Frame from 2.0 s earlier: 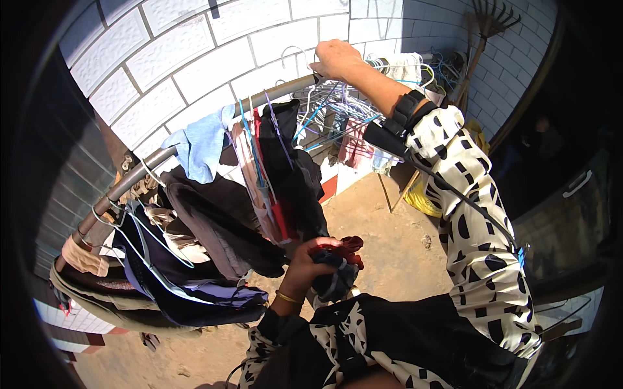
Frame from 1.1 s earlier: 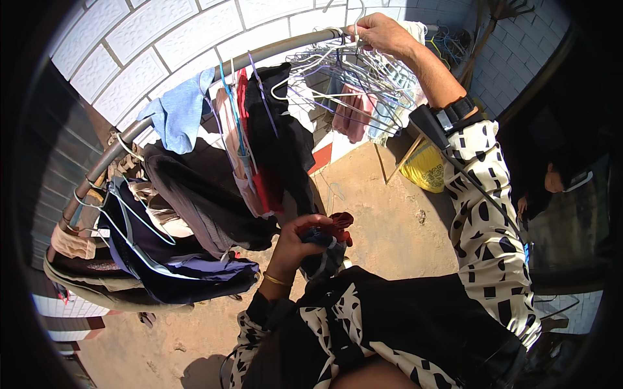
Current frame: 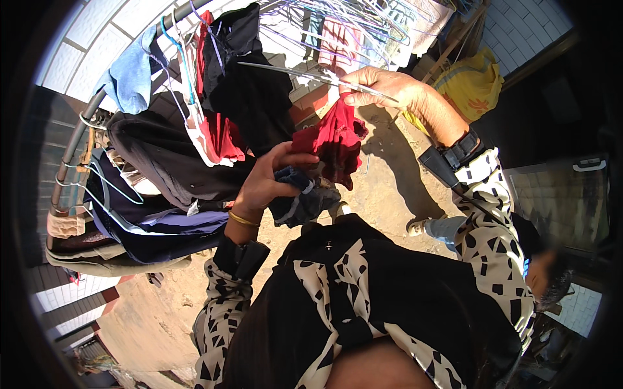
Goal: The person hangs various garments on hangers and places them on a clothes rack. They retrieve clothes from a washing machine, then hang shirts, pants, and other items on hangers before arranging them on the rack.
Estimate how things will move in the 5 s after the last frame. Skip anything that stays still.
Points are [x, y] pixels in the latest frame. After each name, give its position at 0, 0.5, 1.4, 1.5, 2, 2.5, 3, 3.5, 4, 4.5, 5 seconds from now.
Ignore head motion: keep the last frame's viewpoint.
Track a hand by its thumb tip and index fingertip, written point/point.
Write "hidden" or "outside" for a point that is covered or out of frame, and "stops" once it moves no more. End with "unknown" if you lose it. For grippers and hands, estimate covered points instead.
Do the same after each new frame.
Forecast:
white wire hanger: [331, 82] [331, 78] [443, 131] [451, 137] [436, 152] [493, 156] [476, 162] [492, 162] [508, 159] [519, 167] [497, 150]
red underwear: [333, 141] [343, 128] [370, 177] [380, 176] [423, 154] [454, 162] [447, 191] [467, 195] [467, 198] [482, 203] [497, 208]
blue boxer shorts: [300, 194] [315, 177] [334, 182] [346, 183] [388, 172] [426, 187] [357, 189] [359, 195] [370, 215] [373, 199] [444, 208]
left hand: [298, 193]/[304, 146] [324, 175]/[327, 103] [338, 176]/[350, 153] [347, 176]/[364, 149] [375, 143]/[390, 103] [420, 155]/[433, 122] [353, 159]/[369, 132] [372, 183]/[394, 155] [370, 199]/[403, 150] [368, 170]/[381, 146] [454, 192]/[462, 163]
right hand: [345, 109]/[345, 105] [345, 106]/[349, 106] [482, 95]/[464, 102] [496, 102]/[480, 106] [452, 155]/[437, 164] [508, 164]/[487, 164] [487, 172]/[485, 183] [500, 164]/[500, 172] [523, 166]/[520, 180] [528, 170]/[523, 189] [498, 156]/[488, 165]

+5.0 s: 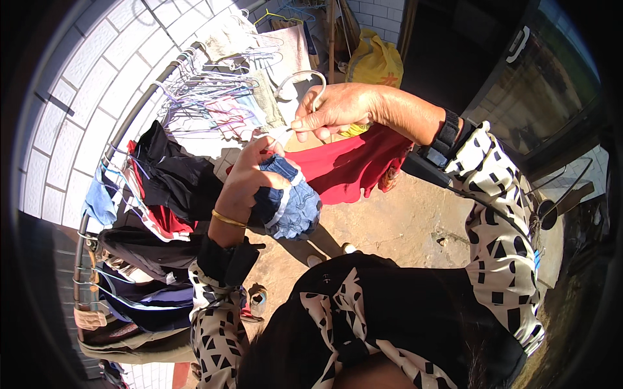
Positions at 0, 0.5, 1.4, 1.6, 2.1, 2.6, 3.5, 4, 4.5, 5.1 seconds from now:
white wire hanger: [297, 126] [306, 135] [196, 300] [181, 326] [158, 352] [158, 356] [105, 321] [109, 310] stops
red underwear: [350, 165] [341, 172] [273, 288] [251, 309] [223, 338] [230, 329] [169, 326] [159, 312] stops
blue boxer shorts: [288, 199] [318, 221] [220, 366] [211, 378] outside [198, 376] outside [191, 385] [190, 350] [223, 318]
left hand: [282, 183]/[284, 157] [263, 204]/[262, 175] [213, 363]/[189, 328] [204, 375]/[190, 354] [193, 388]/[167, 364] [184, 372]/[155, 346] [199, 388]/[191, 383] [179, 380]/[171, 374] [159, 345]/[163, 343] [217, 320]/[214, 308]
right hand: [294, 130]/[308, 141] [386, 155]/[392, 152] [261, 317]/[271, 309] [234, 347]/[238, 343] [198, 376]/[203, 373] [197, 386]/[201, 375] [134, 345]/[136, 344] [183, 368]/[179, 354] [191, 341]/[184, 335] [229, 288]/[213, 246]

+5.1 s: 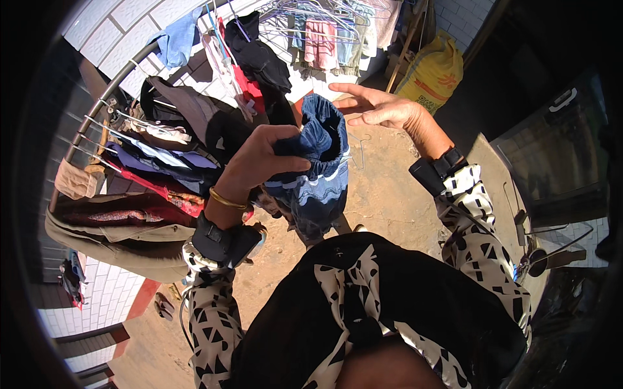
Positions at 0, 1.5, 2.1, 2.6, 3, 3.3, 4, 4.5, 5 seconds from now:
blue boxer shorts: [316, 165] [414, 126] [421, 110] [405, 113] [381, 100] [372, 93] [335, 74] [336, 66] [327, 72]
left hand: [304, 168]/[310, 149] [377, 153]/[384, 140] [414, 93]/[406, 95] [375, 93]/[365, 91] [336, 86]/[334, 95] [349, 75]/[350, 76] [326, 74]/[322, 77] [329, 69]/[327, 70] [324, 75]/[323, 77]
right hand: [359, 119]/[327, 93] [421, 69]/[432, 74] [443, 80]/[431, 59] [426, 98]/[425, 92] [404, 86]/[400, 80] [397, 77]/[393, 76] [320, 1]/outside outside outside

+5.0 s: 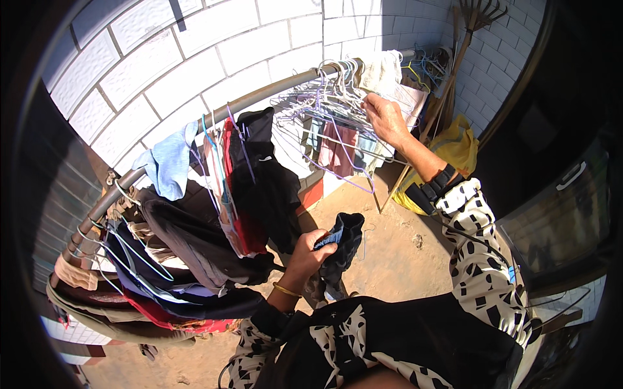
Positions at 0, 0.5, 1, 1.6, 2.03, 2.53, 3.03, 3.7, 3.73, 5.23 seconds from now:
blue boxer shorts: [341, 241] [351, 236] [403, 233] [417, 229] [405, 232] [389, 259] [361, 264] stops
white wire hanger: [358, 107] [409, 174] [463, 178] [423, 175] [410, 178] [407, 182] [300, 109] [280, 106] [276, 109] [287, 156]
purple wire hanger: [331, 146] [331, 146] hidden hidden hidden hidden hidden hidden hidden [333, 118]
left hand: [337, 246]/[335, 245] [336, 236]/[341, 231] [390, 217]/[391, 218] [389, 187]/[381, 175] [372, 194]/[372, 186] [374, 248]/[379, 242] [346, 261]/[350, 253] [344, 261]/[349, 252] [344, 262]/[349, 252] [337, 271]/[341, 260]
right hand: [366, 105]/[368, 107] [424, 179]/[431, 187] [505, 178]/[499, 196] [461, 181]/[458, 203] [450, 190]/[446, 208] [435, 159]/[436, 181] [302, 101]/[311, 104] [287, 98]/[294, 95] [284, 102]/[292, 99] [336, 104]/[336, 111]

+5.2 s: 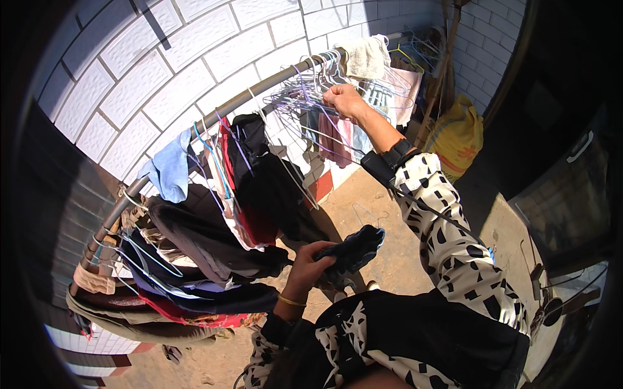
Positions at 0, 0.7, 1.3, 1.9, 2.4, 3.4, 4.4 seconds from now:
blue boxer shorts: [352, 251] [368, 245] [368, 234] [375, 230] [394, 224] [363, 241] [361, 269]
purple wire hanger: [319, 112] [301, 143] stops
bunch of wire hangers: [326, 95] [341, 90] [343, 89] [328, 94] [330, 95] [323, 104] [340, 95]
left hand: [334, 259]/[338, 248] [347, 253]/[350, 244] [352, 246]/[356, 236] [355, 242]/[358, 232] [374, 232]/[377, 224] [351, 252]/[353, 241] [344, 279]/[347, 268]
right hand: [321, 98]/[322, 104] [321, 99]/[323, 98] [321, 110]/[324, 111] [351, 104]/[352, 102] [344, 106]/[348, 105] [347, 88]/[354, 86] [361, 106]/[364, 100]

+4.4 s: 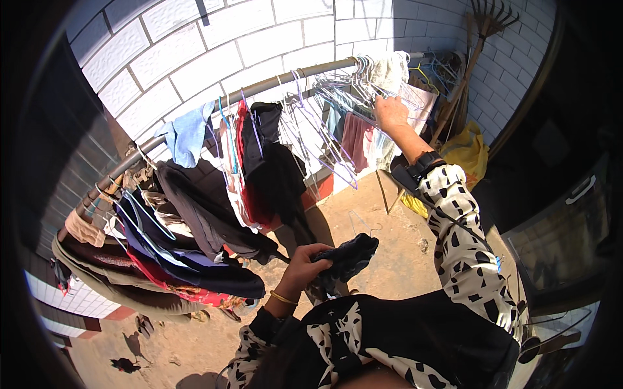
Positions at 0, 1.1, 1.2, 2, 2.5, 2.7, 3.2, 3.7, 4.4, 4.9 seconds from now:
blue boxer shorts: [349, 257] [334, 255] [331, 257] [309, 263] [294, 259] [297, 256] [369, 247] [447, 243] [444, 263] [440, 257]
white plastic hanger: hidden hidden hidden [340, 104] [342, 98] [361, 117] [416, 182] [467, 192] [457, 208] [460, 198]
left hand: [331, 263]/[336, 254] [316, 263]/[323, 253] [311, 263]/[317, 253] [294, 266]/[301, 256] [287, 264]/[293, 253] [292, 258]/[299, 251] [355, 223]/[357, 210] [442, 196]/[447, 176] [408, 252]/[405, 227] [392, 252]/[395, 225]
right hand: [373, 108]/[377, 103] [306, 116]/[310, 122] [312, 114]/[314, 118] [317, 109]/[316, 110] [333, 84]/[348, 92] [377, 89]/[393, 104] [467, 162]/[465, 184] [494, 202]/[479, 219] [479, 209]/[472, 216] [486, 205]/[476, 209]

